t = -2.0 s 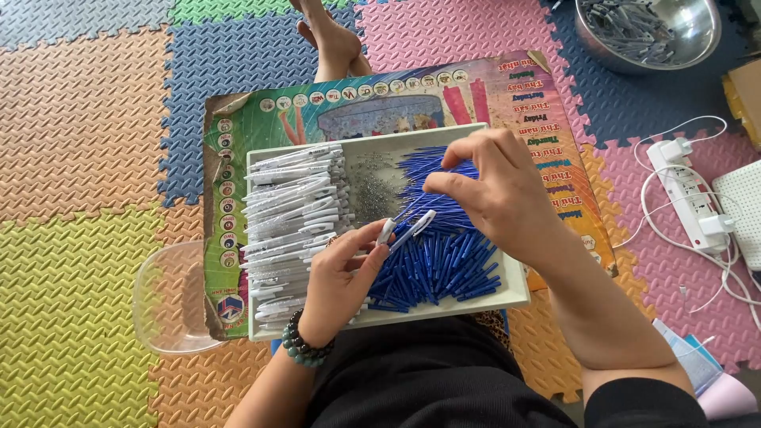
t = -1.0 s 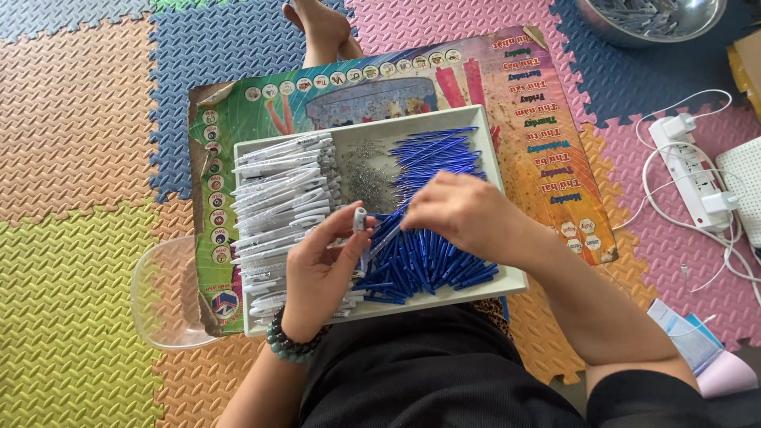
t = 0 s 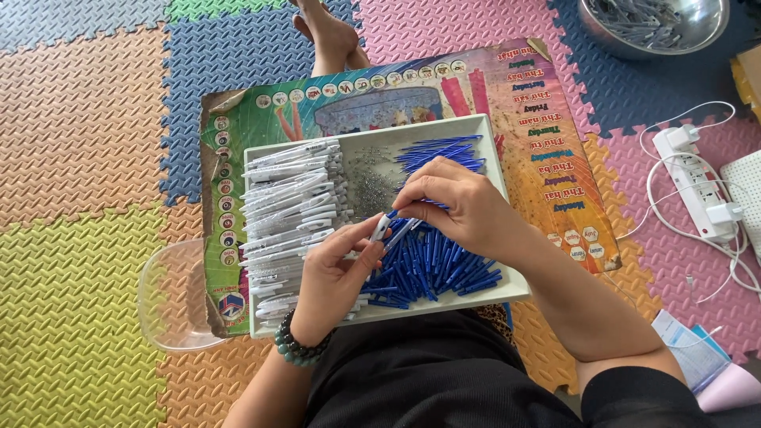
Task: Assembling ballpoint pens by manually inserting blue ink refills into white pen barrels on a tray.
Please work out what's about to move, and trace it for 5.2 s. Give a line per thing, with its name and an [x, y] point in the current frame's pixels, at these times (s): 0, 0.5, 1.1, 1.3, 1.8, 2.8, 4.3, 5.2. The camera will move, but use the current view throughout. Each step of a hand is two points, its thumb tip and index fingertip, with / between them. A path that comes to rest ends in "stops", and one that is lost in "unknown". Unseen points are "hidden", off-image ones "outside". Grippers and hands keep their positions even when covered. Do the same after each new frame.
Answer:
white pen barrel: [376, 235] [367, 224] [367, 231] [366, 232] [370, 234] [162, 282] hidden hidden
white pen barrel: [401, 234] [401, 234] [401, 234] [401, 234] [401, 234] [401, 234] [431, 233] [371, 218]
blue pen plunger: [394, 214] [385, 186] [380, 194] [379, 197] [381, 201] hidden hidden hidden
left hand: [379, 247]/[378, 212] [361, 235]/[367, 201] [358, 235]/[370, 204] [357, 234]/[369, 202] [360, 239]/[373, 208] [157, 293]/[142, 281] [387, 263]/[392, 244] [355, 265]/[359, 238]
right hand: [402, 209]/[399, 209] [389, 181]/[379, 165] [388, 187]/[384, 184] [384, 193]/[382, 191] [385, 197]/[382, 196] [396, 190]/[401, 182] [438, 211]/[433, 204] [457, 187]/[454, 185]

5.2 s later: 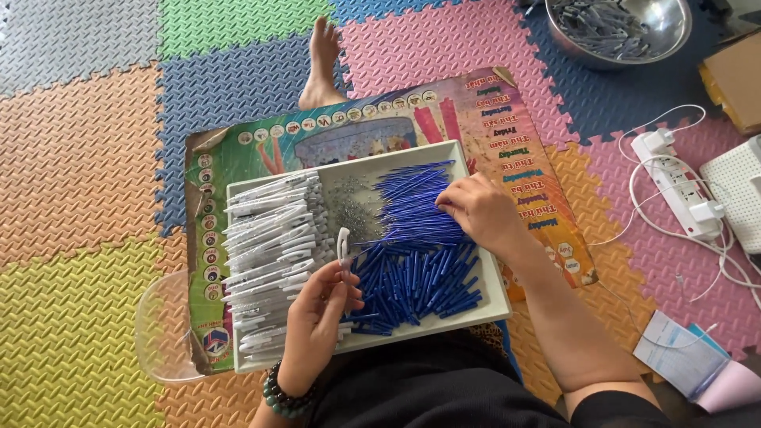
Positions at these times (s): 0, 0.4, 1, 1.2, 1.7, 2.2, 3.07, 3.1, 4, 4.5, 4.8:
white pen barrel: [342, 253] [198, 263] [137, 293] [107, 307] [128, 300] [167, 282] [365, 253] [366, 253] [322, 247] [332, 250] [367, 258]
blue ink refill: hidden [488, 159] [494, 154] [494, 153] [489, 159] [479, 165] [420, 198] [418, 201] hidden hidden hidden
blue pen plunger: hidden hidden hidden hidden hidden hidden hidden hidden hidden [381, 243] [400, 221]
left hand: [344, 289]/[348, 262] [220, 300]/[222, 270] [161, 314]/[154, 292] [135, 331]/[123, 305] [150, 325]/[142, 300] [182, 306]/[174, 283] [365, 284]/[368, 258] [365, 283]/[367, 257] [332, 278]/[326, 249] [338, 273]/[334, 248] [368, 285]/[368, 256]
right hand: [444, 206]/[441, 204] [500, 175]/[505, 170] [509, 173]/[510, 171] [510, 172]/[513, 171] [506, 176]/[507, 175] [498, 181]/[500, 178] [463, 185]/[467, 172] [461, 185]/[465, 172] [381, 243]/[382, 238] [394, 244]/[391, 242] [417, 214]/[416, 207]

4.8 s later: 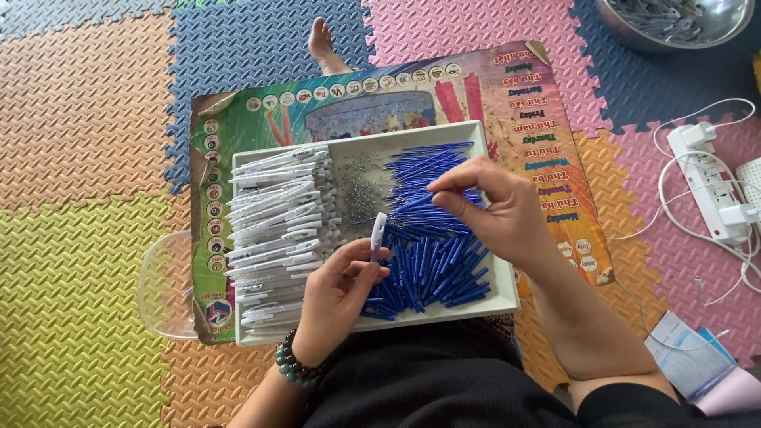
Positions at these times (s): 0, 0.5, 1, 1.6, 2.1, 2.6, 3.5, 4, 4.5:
blue pen plunger: [413, 204] [407, 215] [399, 208] [403, 211] [396, 206] [399, 214] hidden hidden hidden
left hand: [375, 268]/[376, 238] [379, 277]/[384, 247] [377, 281]/[381, 252] [371, 286]/[380, 257] [361, 279]/[370, 250] [364, 277]/[372, 249] [359, 281]/[368, 257] [364, 284]/[373, 257] [365, 283]/[373, 256]
right hand: [432, 199]/[432, 191] [424, 208]/[420, 202] [411, 198]/[408, 187] [415, 198]/[412, 190] [406, 205]/[399, 195] [406, 214]/[401, 210] [398, 218]/[399, 219] [398, 214]/[416, 231] [397, 212]/[413, 233]

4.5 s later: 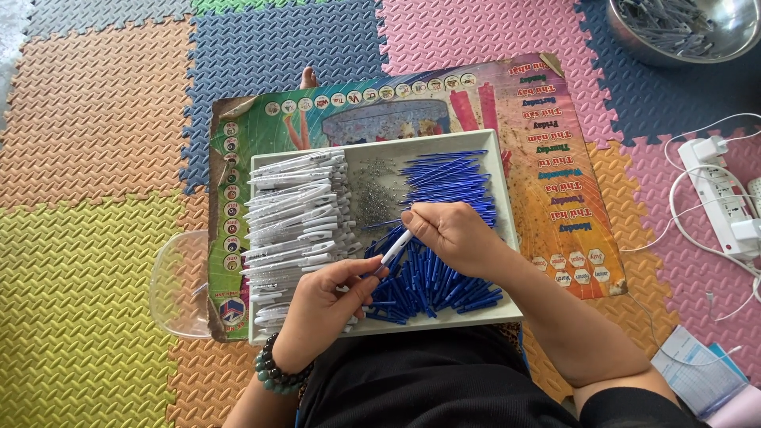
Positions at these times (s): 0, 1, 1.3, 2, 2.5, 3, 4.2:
white pen barrel: [390, 254] [198, 277] hidden hidden hidden hidden hidden
white pen barrel: hidden hidden hidden [300, 248] [369, 254] [368, 250] [379, 250]
left hand: [374, 287]/[383, 260] [150, 282]/[130, 272] [263, 269]/[257, 256] [305, 259]/[304, 240] [362, 268]/[363, 248] [357, 266]/[367, 245] [369, 266]/[379, 238]
right hand: [409, 217]/[423, 238] [397, 205]/[402, 199] [406, 202]/[412, 202] [412, 210]/[405, 203] [403, 231]/[399, 226] [410, 212]/[406, 207] [474, 183]/[470, 185]

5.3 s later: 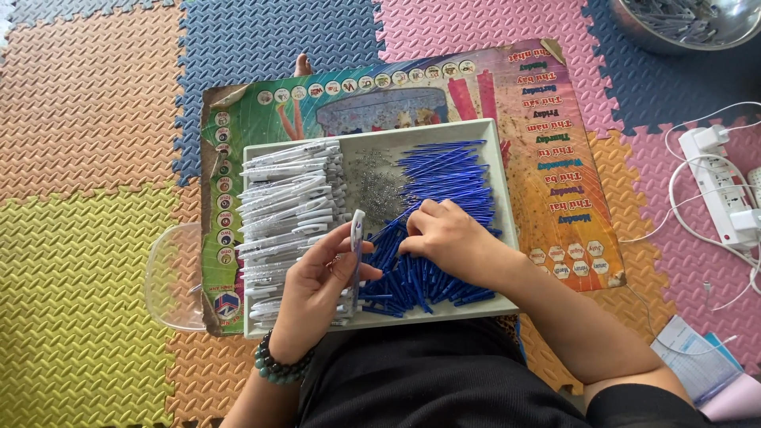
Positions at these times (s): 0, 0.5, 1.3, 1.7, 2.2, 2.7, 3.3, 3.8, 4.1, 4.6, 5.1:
white pen barrel: [356, 246] [379, 250] [387, 254] [385, 253] [385, 252] [387, 250] [387, 250] [389, 259] [389, 259] [147, 257] [135, 279]
blue pen plunger: hidden [407, 216] [414, 227] [410, 214] [407, 217] [404, 225] hidden hidden hidden [147, 230] [136, 258]
left hand: [347, 257]/[352, 222] [373, 274]/[380, 237] [374, 274]/[387, 245] [376, 275]/[387, 245] [374, 274]/[387, 246] [374, 272]/[388, 246] [374, 274]/[388, 246] [376, 280]/[393, 256] [375, 280]/[392, 255] [155, 277]/[141, 258] [136, 296]/[131, 283]
right hand: [405, 248]/[410, 247] [429, 220]/[422, 210] [434, 219]/[422, 214] [427, 208]/[421, 195] [420, 211]/[416, 201] [414, 226]/[405, 220] [409, 226]/[403, 218] [410, 238]/[408, 229] [414, 237]/[406, 230] [401, 217]/[400, 213] [394, 201]/[387, 194]

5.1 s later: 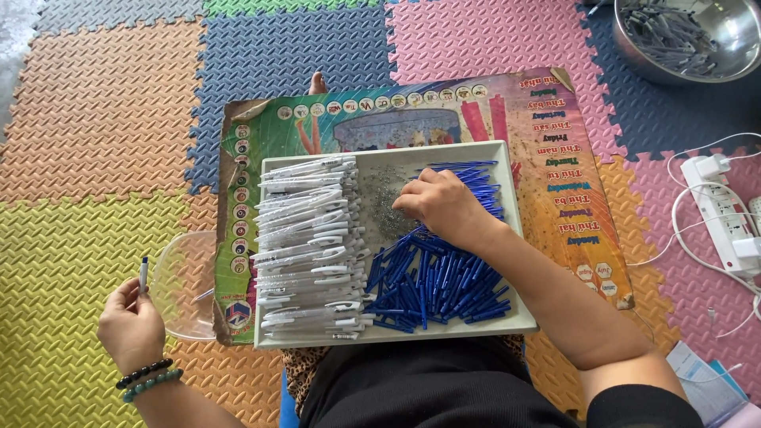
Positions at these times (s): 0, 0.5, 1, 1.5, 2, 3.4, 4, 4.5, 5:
white pen barrel: hidden hidden [305, 257] [389, 257] [394, 261] [380, 255] [402, 268] [378, 282] [378, 286]
small metal spring: hidden hidden [414, 209] [413, 228] [412, 233] hidden hidden hidden hidden
left hand: [143, 297]/[139, 285] [214, 260]/[208, 245] [305, 265]/[304, 255] [379, 280]/[388, 259] [383, 284]/[392, 264] [374, 280]/[382, 258] [389, 291]/[400, 272] [375, 301]/[379, 281] [374, 296]/[376, 281]
right hand: [404, 212]/[398, 206] [412, 211]/[406, 204] [420, 211]/[416, 205] [426, 226]/[426, 216] [421, 240]/[421, 230] [475, 210]/[467, 204] [461, 211]/[461, 195] [421, 311]/[420, 288] [418, 329]/[418, 317]

